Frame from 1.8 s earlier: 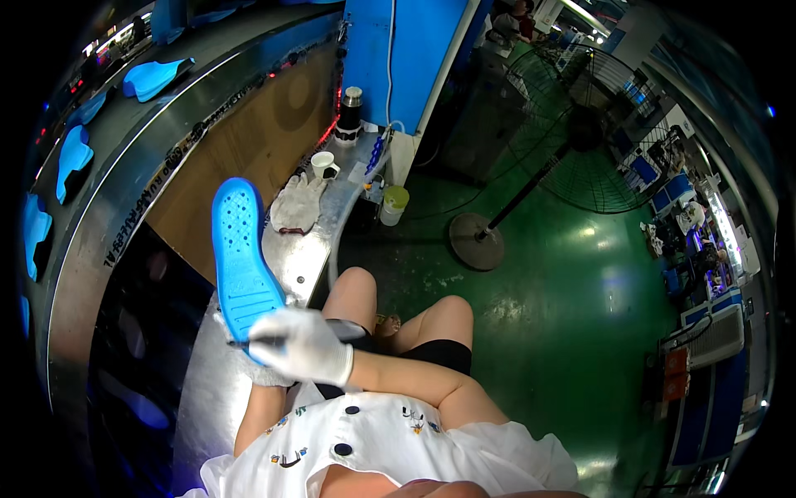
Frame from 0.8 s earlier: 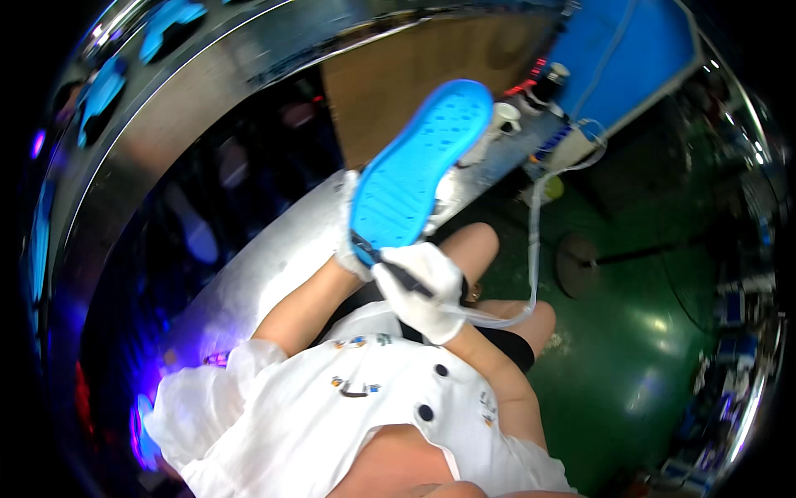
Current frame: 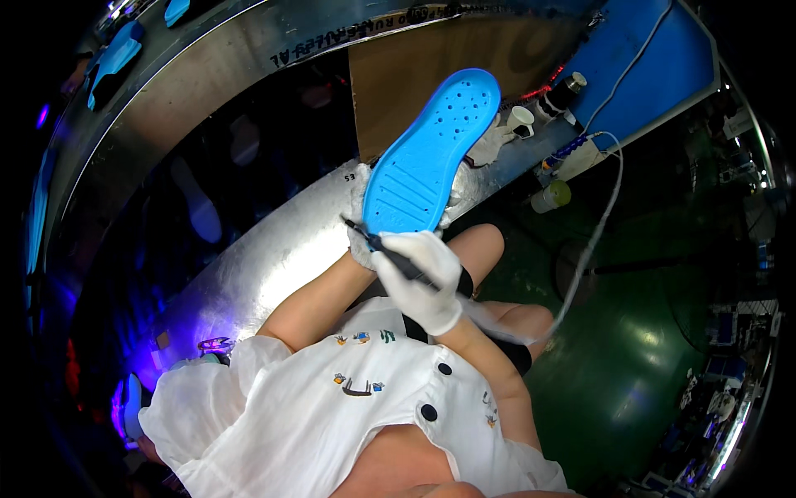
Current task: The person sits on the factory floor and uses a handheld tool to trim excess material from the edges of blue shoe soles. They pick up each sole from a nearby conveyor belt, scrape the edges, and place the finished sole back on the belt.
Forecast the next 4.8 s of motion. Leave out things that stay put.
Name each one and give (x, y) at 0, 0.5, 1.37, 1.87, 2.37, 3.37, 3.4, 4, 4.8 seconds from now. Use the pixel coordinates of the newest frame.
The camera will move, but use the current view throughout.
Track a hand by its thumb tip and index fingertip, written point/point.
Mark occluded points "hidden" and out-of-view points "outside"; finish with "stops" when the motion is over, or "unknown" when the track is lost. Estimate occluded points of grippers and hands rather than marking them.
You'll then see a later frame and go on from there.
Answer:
blue shoe sole: (427, 152) (445, 179) (393, 180) (411, 169) (409, 172) (429, 187) (428, 187) (416, 183) (447, 168)
black brush tool with hose: (392, 255) (389, 254) (376, 266) hidden hidden (430, 241) (427, 251) (440, 256) (427, 250)
left hand: (353, 157)/(437, 164) (370, 140)/(434, 164) (368, 136)/(397, 157) (413, 112)/(428, 130) (411, 113)/(421, 127) (384, 146)/(406, 176) (383, 145)/(404, 175) (361, 142)/(383, 173) (374, 130)/(399, 150)
right hand: (382, 249)/(389, 233) (404, 280)/(397, 268) (373, 269)/(372, 253) (401, 254)/(396, 242) (400, 266)/(395, 249) (436, 265)/(431, 249) (435, 269)/(428, 254) (442, 264)/(436, 246) (426, 262)/(424, 245)

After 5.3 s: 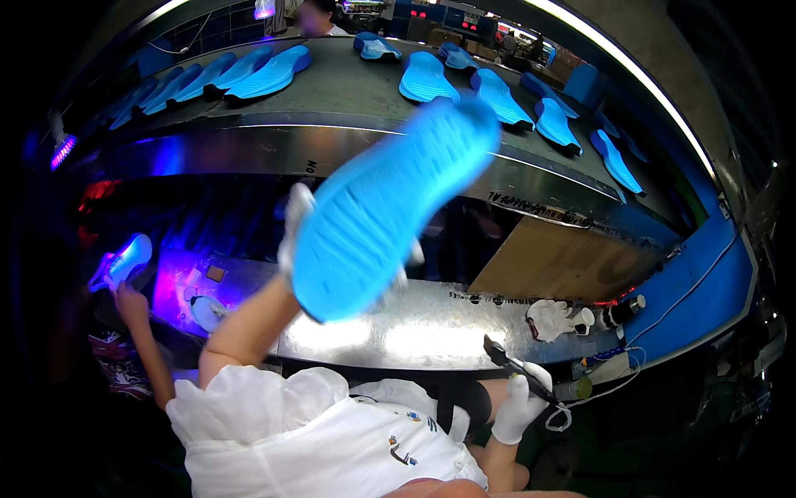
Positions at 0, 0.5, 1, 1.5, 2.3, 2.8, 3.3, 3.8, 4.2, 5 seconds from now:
blue shoe sole: (388, 205) (354, 69) stops
black brush tool with hose: (520, 370) (496, 365) (482, 365) (494, 346) (454, 321) (456, 321) (456, 321) (458, 320) stops
white mug: (582, 320) (582, 320) (582, 320) (582, 320) (582, 320) (588, 319) (591, 321) (623, 313) (607, 396) (581, 431)
left hand: (282, 179)/(403, 201) (317, 99)/(318, 80) (458, 116)/(466, 102) (461, 323)/(472, 304) (456, 322)/(458, 317) (457, 322)/(460, 318) (462, 322)/(464, 318) (465, 320)/(465, 320) stops
right hand: (514, 379)/(523, 368) (492, 368)/(499, 358) (478, 366)/(487, 359) (503, 348)/(494, 342) (573, 339)/(586, 344) (573, 335)/(577, 338) (578, 341)/(579, 342) (589, 368)/(588, 363) (561, 443)/(581, 432) (564, 475)/(596, 457)

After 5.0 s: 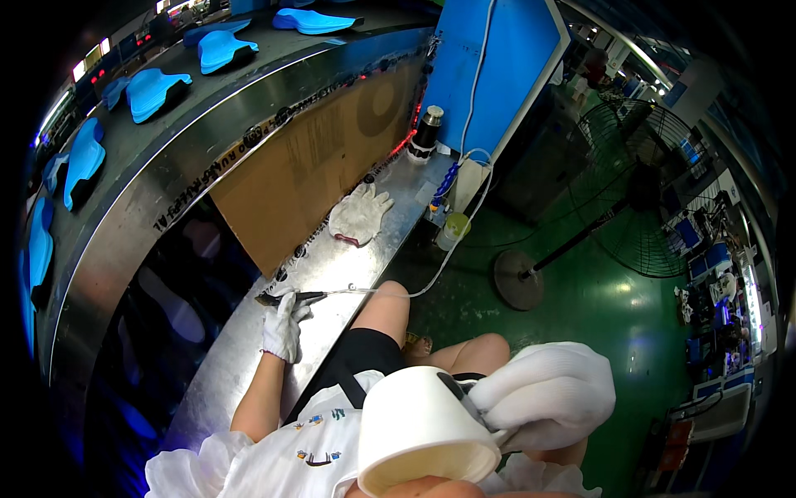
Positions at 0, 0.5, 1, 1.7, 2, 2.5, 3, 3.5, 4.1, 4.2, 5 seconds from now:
black brush tool with hose: (289, 298) (288, 298) (289, 298) (289, 295) (291, 294) (288, 292) (281, 300) (288, 313) (288, 313) (287, 313) (335, 288)
white mug: (423, 432) (438, 445) outside hidden hidden hidden hidden (406, 139) hidden hidden hidden
left hand: (291, 293)/(293, 291) (291, 293)/(293, 291) (293, 292)/(294, 290) (291, 290)/(294, 290) (293, 289)/(295, 287) (293, 286)/(296, 286) (286, 292)/(286, 285) (289, 310)/(293, 305) (288, 311)/(291, 307) (286, 311)/(289, 307) (218, 360)/(204, 320)
right hand: (475, 445)/(489, 419) (481, 441)/(501, 409) (481, 456)/(517, 425) (513, 484)/(576, 462) outside/(596, 490) outside (482, 331)/(508, 264) (429, 152)/(434, 155) (428, 132)/(425, 125) (399, 167)/(397, 159) (364, 279)/(350, 277)

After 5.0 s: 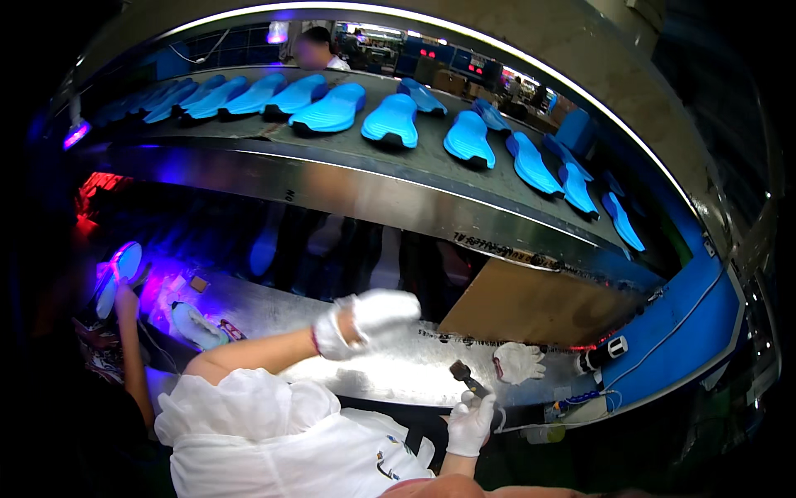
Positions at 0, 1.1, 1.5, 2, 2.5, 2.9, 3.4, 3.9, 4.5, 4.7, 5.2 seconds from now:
black brush tool with hose: (474, 385) (485, 419) (481, 414) (455, 395) (504, 393) (448, 396) (453, 404) (457, 409) (438, 411) (440, 410) (445, 415)
blue shoe sole: hidden (402, 224) (450, 378) (460, 369) (485, 380) (479, 376) (484, 378) (487, 365) (492, 368) (495, 376) (489, 387)
left hand: (396, 331)/(417, 306) (374, 356)/(382, 352) (408, 397)/(417, 384) (432, 350)/(455, 374) (429, 353)/(468, 388) (430, 354)/(462, 379) (440, 355)/(474, 385) (439, 341)/(485, 375) (447, 327)/(488, 366) (449, 331)/(482, 369) (460, 337)/(482, 368)
right hand: (495, 399)/(488, 389) (488, 430)/(497, 422) (489, 417)/(490, 413) (447, 383)/(454, 382) (483, 385)/(493, 381) (452, 395)/(465, 387) (449, 404)/(459, 397) (447, 406)/(459, 401) (438, 408)/(450, 403) (433, 407)/(446, 398) (438, 419)/(448, 407)

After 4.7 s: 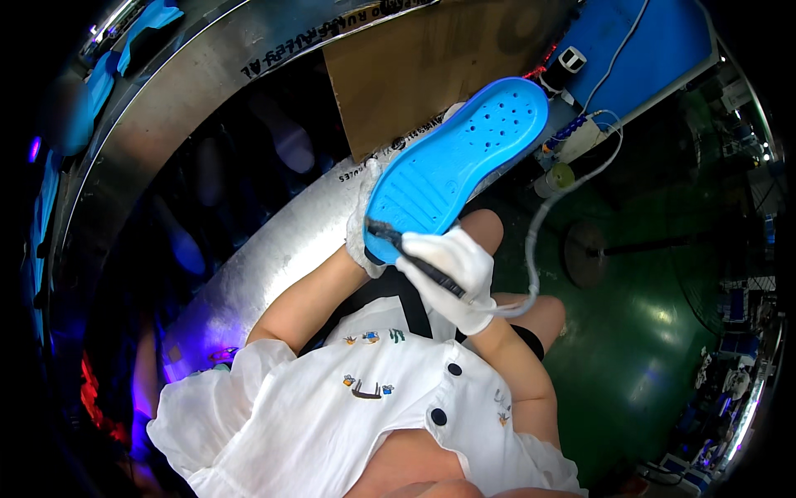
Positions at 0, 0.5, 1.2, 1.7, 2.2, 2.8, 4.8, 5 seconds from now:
black brush tool with hose: (417, 259) (427, 261) (414, 286) (438, 279) (465, 286) (453, 245) (402, 273) (439, 232)
blue shoe sole: (450, 166) (454, 181) (457, 199) (441, 177) (414, 155) hidden hidden hidden
left hand: (359, 160)/(431, 166) (376, 155)/(430, 165) (407, 150)/(427, 161) (396, 124)/(415, 143) (306, 143)/(362, 140) unknown
right hand: (409, 259)/(411, 243) (424, 270)/(422, 252) (422, 289)/(412, 271) (460, 283)/(435, 263) (466, 283)/(463, 271) (439, 258)/(443, 238) (404, 263)/(407, 248) (425, 240)/(430, 227)

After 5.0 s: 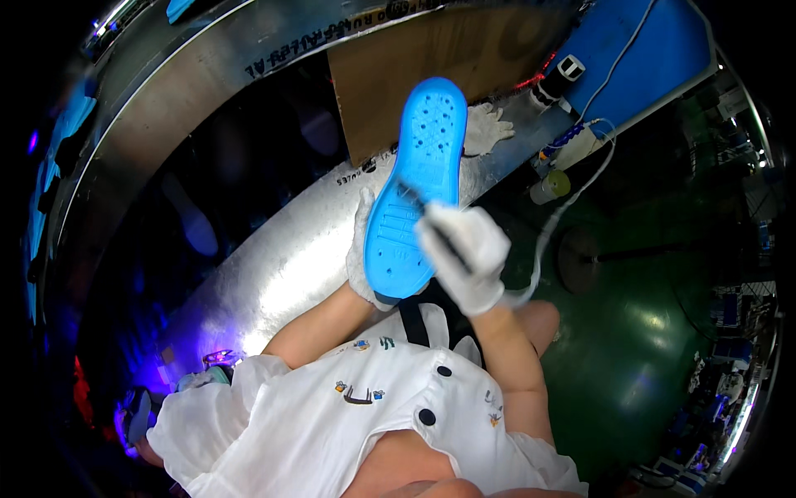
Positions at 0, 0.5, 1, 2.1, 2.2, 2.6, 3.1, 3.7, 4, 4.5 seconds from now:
black brush tool with hose: (435, 227) (437, 242) (426, 246) (424, 266) (428, 277) (467, 255) (484, 274) (452, 255) (452, 254) (437, 256)
blue shoe sole: (418, 187) (404, 173) (416, 166) (433, 186) (427, 189) (418, 175) (295, 118) (102, 80) (137, 42) (137, 42)
left hand: (360, 190)/(434, 191) (348, 175)/(418, 171) (350, 146)/(426, 160) (399, 142)/(411, 159) (393, 139)/(407, 152) (376, 124)/(399, 153) (192, 114)/(278, 99) (106, 85)/(97, 79) (104, 68)/(95, 58) (57, 138)/(53, 163)
right hand: (422, 233)/(427, 221) (411, 250)/(418, 233) (399, 259)/(406, 243) (440, 286)/(426, 268) (446, 283)/(432, 265) (475, 278)/(461, 253) (460, 296)/(479, 266) (436, 270)/(444, 244) (437, 268)/(444, 243) (425, 269)/(430, 245)

